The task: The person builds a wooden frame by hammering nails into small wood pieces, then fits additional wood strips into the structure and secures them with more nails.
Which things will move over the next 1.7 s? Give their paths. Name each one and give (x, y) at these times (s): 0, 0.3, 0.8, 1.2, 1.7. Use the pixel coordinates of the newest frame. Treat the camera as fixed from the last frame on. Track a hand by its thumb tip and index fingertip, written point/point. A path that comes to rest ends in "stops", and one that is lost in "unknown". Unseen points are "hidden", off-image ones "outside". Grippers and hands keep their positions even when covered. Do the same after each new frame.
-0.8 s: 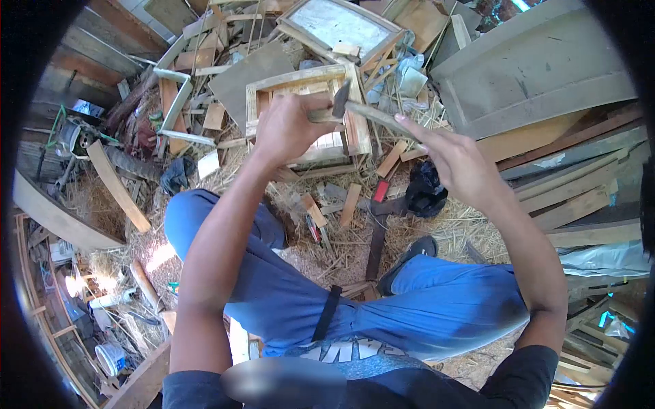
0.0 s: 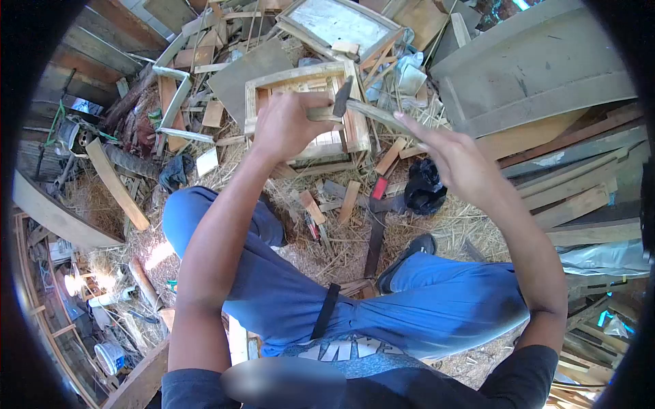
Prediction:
hammer with wooden handle: (377, 115) (377, 108) (412, 75) (369, 100) (337, 108)
small frame of nailed wood strips: (320, 115) (323, 112) (322, 113) (314, 97) (279, 82)
left hand: (338, 125)/(328, 101) (335, 125)/(326, 101) (328, 126)/(324, 96) (313, 107)/(308, 82) (270, 93)/(267, 61)
right hand: (439, 137)/(414, 101) (441, 136)/(409, 97) (433, 113)/(428, 81) (378, 118)/(376, 110) (355, 124)/(346, 108)

